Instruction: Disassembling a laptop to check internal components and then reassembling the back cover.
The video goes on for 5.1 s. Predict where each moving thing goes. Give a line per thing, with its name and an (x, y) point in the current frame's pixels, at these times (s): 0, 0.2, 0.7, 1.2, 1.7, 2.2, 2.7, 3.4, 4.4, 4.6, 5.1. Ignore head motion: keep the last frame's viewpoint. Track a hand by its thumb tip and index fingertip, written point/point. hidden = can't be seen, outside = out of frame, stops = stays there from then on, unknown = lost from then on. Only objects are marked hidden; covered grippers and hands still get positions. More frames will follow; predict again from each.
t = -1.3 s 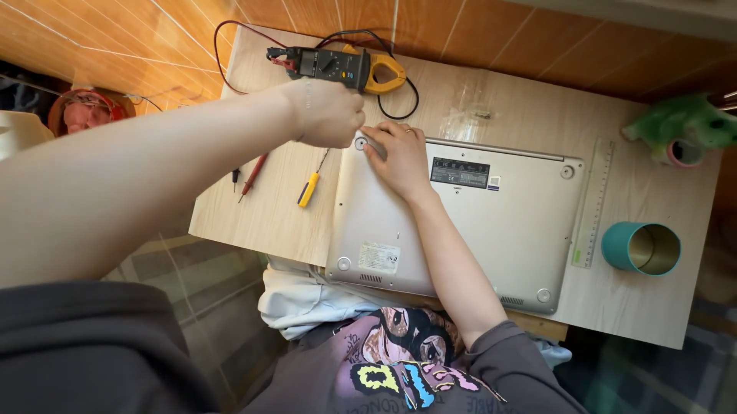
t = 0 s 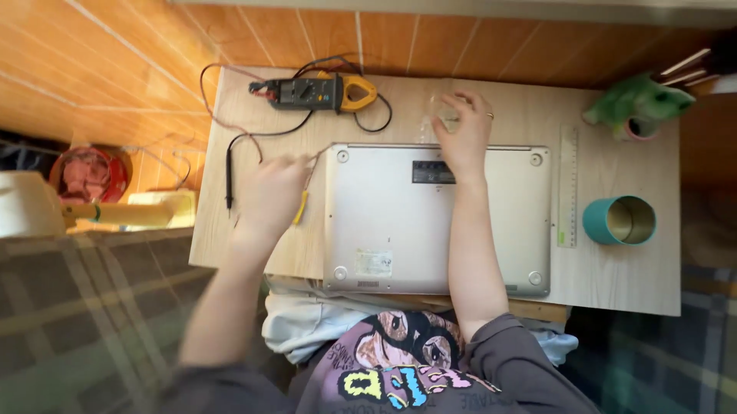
silver laptop: (438, 221) (438, 221) (438, 221) (438, 221) (438, 221) (438, 221) (438, 221) (438, 221) (438, 221) (447, 219) (452, 191)
yellow and red screwdriver: (309, 163) (267, 233) (293, 231) (385, 227) (398, 227) (398, 223) (397, 222) (307, 251) (301, 246) (296, 250) (289, 254)
small clear plastic screw container: (449, 121) (455, 121) (470, 122) (446, 200) (447, 200) (447, 201) (447, 204) (474, 140) (443, 130) stops
left hand: (302, 174)/(302, 168) (278, 221)/(273, 214) (301, 238)/(286, 234) (377, 243)/(375, 226) (397, 232)/(391, 224) (397, 229)/(391, 221) (396, 228)/(391, 220) (299, 260)/(296, 251) (289, 253)/(287, 246) (283, 257)/(281, 251) (279, 260)/(277, 254)
right hand: (431, 121)/(438, 100) (448, 130)/(464, 102) (456, 132)/(467, 115) (438, 211)/(448, 191) (435, 213)/(444, 194) (434, 214)/(443, 195) (433, 214)/(442, 196) (459, 146)/(464, 124) (389, 304)/(381, 267) (386, 297)/(380, 260) (394, 265)/(387, 230)

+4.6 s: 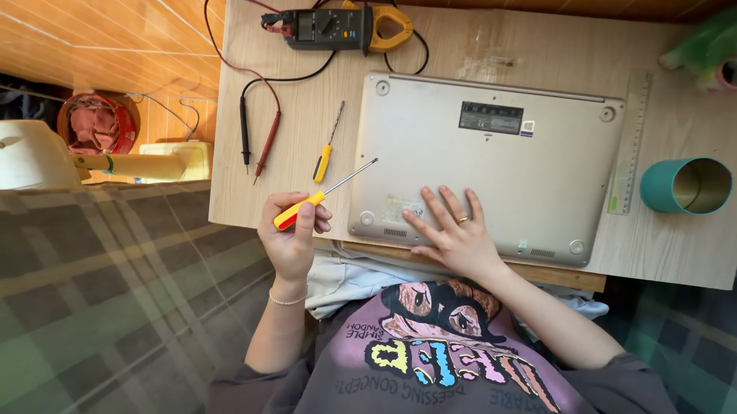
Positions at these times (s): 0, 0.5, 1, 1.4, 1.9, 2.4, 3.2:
silver laptop: (484, 168) (492, 137) (494, 130) stops
yellow and red screwdriver: (319, 198) (312, 201) (314, 221) (315, 223) (318, 224) (320, 222) (293, 226)
left hand: (306, 205)/(304, 198) (302, 207)/(300, 201) (305, 224)/(303, 222) (308, 227)/(306, 225) (312, 228)/(309, 224) (315, 227)/(312, 223) (288, 233)/(285, 228)
right hand: (412, 250)/(406, 211) (421, 217)/(415, 180) (424, 215)/(416, 178) (424, 214)/(415, 178) (415, 219)/(414, 178) (371, 203)/(358, 196) (370, 205)/(362, 194)

